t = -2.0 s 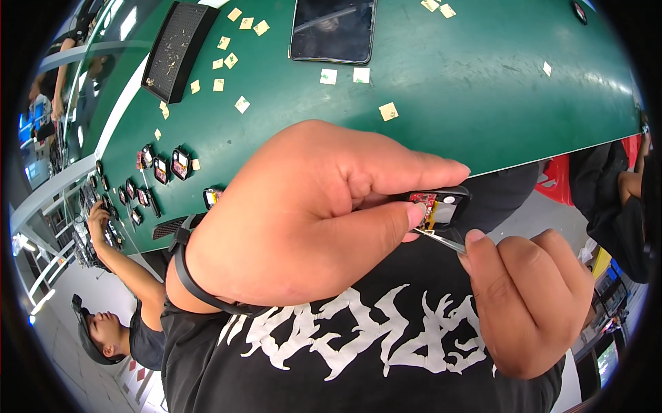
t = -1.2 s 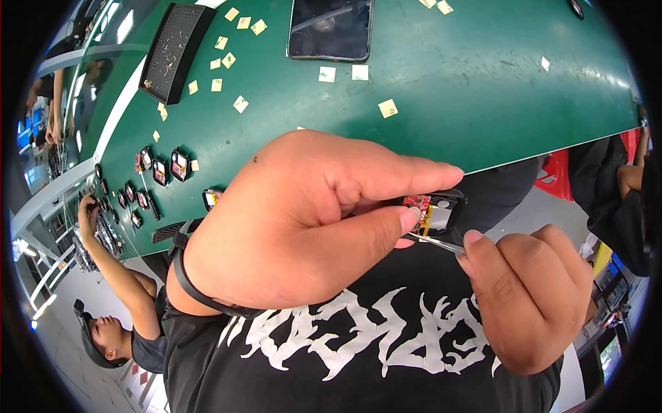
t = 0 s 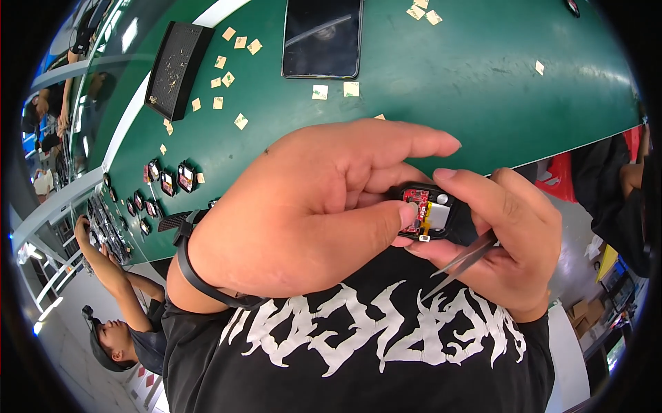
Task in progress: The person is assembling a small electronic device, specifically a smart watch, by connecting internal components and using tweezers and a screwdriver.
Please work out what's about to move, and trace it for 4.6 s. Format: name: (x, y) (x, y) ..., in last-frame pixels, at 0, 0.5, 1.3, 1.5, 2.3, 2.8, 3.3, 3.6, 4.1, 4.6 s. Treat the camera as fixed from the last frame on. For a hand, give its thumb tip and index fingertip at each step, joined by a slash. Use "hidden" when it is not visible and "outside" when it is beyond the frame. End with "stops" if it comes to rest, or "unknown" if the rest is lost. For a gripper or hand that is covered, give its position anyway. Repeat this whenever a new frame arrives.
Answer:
metal tweezers: (465, 259) (544, 192) hidden hidden hidden hidden hidden (313, 270) (399, 218) (417, 237)
open smartwatch case with red board: (426, 213) (513, 143) hidden hidden hidden hidden hidden hidden hidden hidden
open smartwatch case with red board: (217, 210) (217, 210) (217, 210) (217, 210) (208, 212) (156, 229) stops
open smartwatch case with red board: (572, 6) (572, 6) (572, 6) (572, 6) hidden hidden outside (320, 184) (354, 186) (401, 208)
left hand: (401, 215)/(439, 141) (437, 171)/(458, 95) (219, 207)/(176, 187) (225, 201)/(170, 185) (226, 214)/(193, 209) (168, 231)/(156, 230) (158, 240)/(132, 240) (233, 219)/(258, 147) (302, 200)/(339, 146) (356, 209)/(404, 177)
right hand: (414, 257)/(448, 172) (493, 183)/(528, 121) unknown

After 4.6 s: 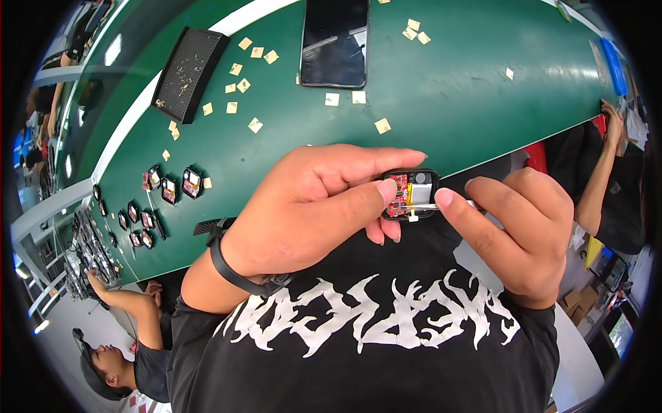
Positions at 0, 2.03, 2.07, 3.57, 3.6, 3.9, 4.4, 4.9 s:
metal tweezers: (432, 206) (460, 213) (460, 213) (456, 220) (456, 219) (454, 220) (454, 226) (449, 225)
open smartwatch case with red board: (410, 193) (435, 196) (435, 196) (434, 210) (434, 209) (436, 210) (437, 217) (433, 217)
left hand: (383, 186)/(415, 161) (419, 176)/(439, 165) (419, 176)/(439, 165) (417, 185)/(438, 176) (417, 184)/(438, 176) (419, 184)/(440, 176) (419, 190)/(440, 179) (413, 187)/(433, 177)
right hand: (471, 222)/(456, 188) (483, 212)/(478, 198) (482, 211)/(477, 197) (485, 216)/(473, 201) (484, 212)/(472, 201) (483, 206)/(467, 205) (477, 219)/(468, 207) (477, 234)/(466, 207)

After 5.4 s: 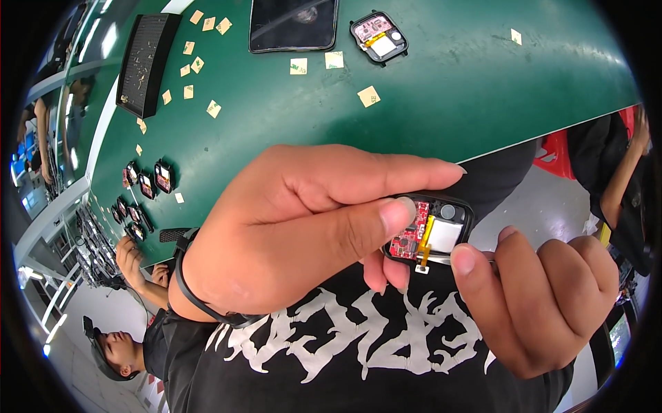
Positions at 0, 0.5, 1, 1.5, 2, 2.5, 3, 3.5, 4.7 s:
metal tweezers: (447, 259) (439, 244) (438, 237) (438, 232) (440, 232) (447, 234) (441, 236) (439, 235) (439, 225)
open smartwatch case with red board: (430, 228) (423, 213) (425, 200) (427, 197) (427, 200) (428, 199) (425, 201) (421, 203) (422, 194)
left hand: (401, 201)/(429, 178) (403, 225)/(426, 171) (398, 190)/(424, 163) (399, 180)/(423, 159) (400, 188)/(425, 161) (398, 185)/(424, 160) (403, 185)/(423, 164) (403, 187)/(422, 165) (405, 214)/(424, 152)
right hand: (487, 247)/(468, 243) (481, 231)/(457, 227) (483, 229)/(460, 224) (474, 246)/(457, 218) (474, 254)/(463, 213) (482, 253)/(474, 214) (478, 262)/(465, 217) (475, 266)/(462, 216) (471, 253)/(467, 211)

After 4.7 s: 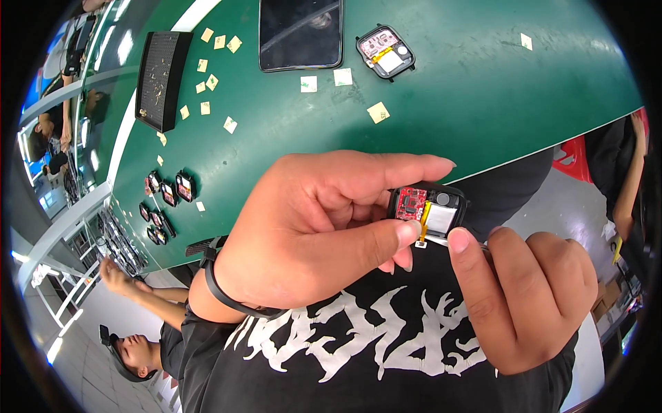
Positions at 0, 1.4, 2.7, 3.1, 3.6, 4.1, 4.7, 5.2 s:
metal tweezers: (444, 242) (479, 239) (462, 251) (456, 250) (456, 253) (464, 260) (480, 258) (519, 236)
open smartwatch case with red board: (428, 212) (439, 201) (448, 210) (445, 210) (439, 211) (436, 208) (433, 211) (433, 203)
left hand: (410, 232)/(431, 170) (416, 218)/(441, 163) (423, 226)/(445, 180) (413, 224)/(440, 177) (415, 230)/(443, 184) (424, 234)/(453, 192) (444, 234)/(468, 189) (477, 207)/(499, 162)
right hand: (476, 269)/(469, 231) (512, 268)/(518, 225) (488, 291)/(487, 236) (490, 287)/(491, 236) (487, 290)/(491, 239) (498, 292)/(498, 251) (507, 287)/(510, 248) (541, 255)/(552, 226)

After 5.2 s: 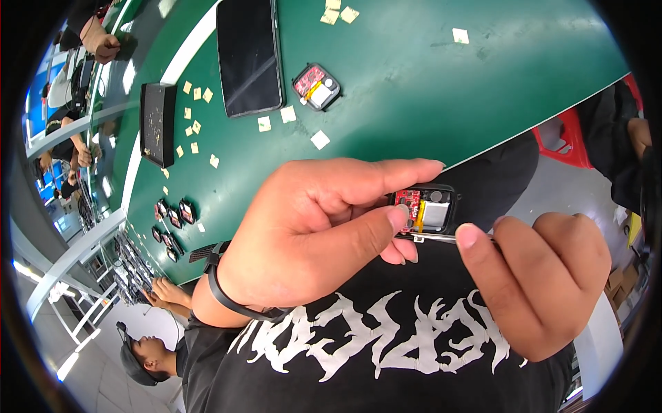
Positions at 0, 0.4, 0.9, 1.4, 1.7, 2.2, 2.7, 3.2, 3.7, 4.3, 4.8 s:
metal tweezers: (447, 239) (515, 196) hidden hidden hidden hidden hidden hidden hidden hidden (291, 199)
open smartwatch case with red board: (424, 211) (437, 184) (577, 79) hidden hidden hidden hidden hidden hidden hidden hidden
open smartwatch case with red board: (317, 87) (317, 87) (317, 87) (317, 87) (317, 87) (317, 87) (317, 87) (317, 87) (340, 71) (246, 179) (252, 180)
left hand: (394, 215)/(424, 168) (456, 172)/(486, 124) (528, 91)/(514, 50) (342, 198)/(369, 158) (334, 185)/(353, 155) unknown
right hand: (486, 256)/(475, 227) (481, 220)/(505, 124) (550, 112)/(563, 72) unknown

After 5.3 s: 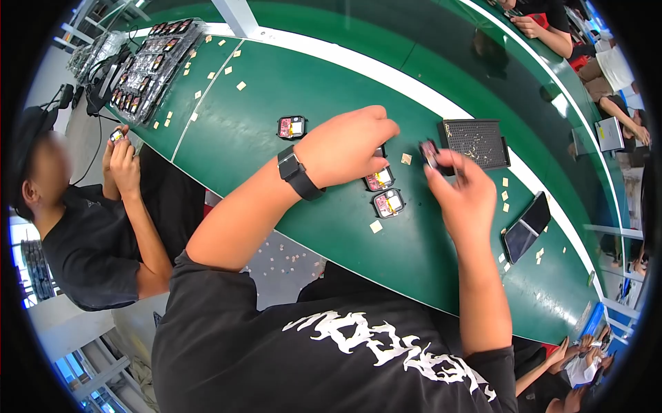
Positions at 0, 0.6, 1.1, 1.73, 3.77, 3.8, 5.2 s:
metal tweezers: hidden hidden hidden hidden (503, 364) (504, 365) (505, 377)
open smartwatch case with red board: (431, 155) (357, 107) stops
open smartwatch case with red board: (379, 153) (346, 164) (426, 218) (407, 272) (512, 327) (513, 329) (513, 352)
left hand: (378, 160)/(387, 138) (352, 139)/(345, 107) (430, 192)/(429, 171) (409, 262)/(420, 249) (504, 335)/(537, 316) (506, 337)/(538, 320) (507, 357)/(534, 351)
right hand: (431, 172)/(439, 162) (385, 112)/(387, 113) (484, 269)/(493, 253) (456, 322)/(480, 304) (493, 339)/(513, 338) (494, 341)/(514, 340) (501, 357)/(516, 355)

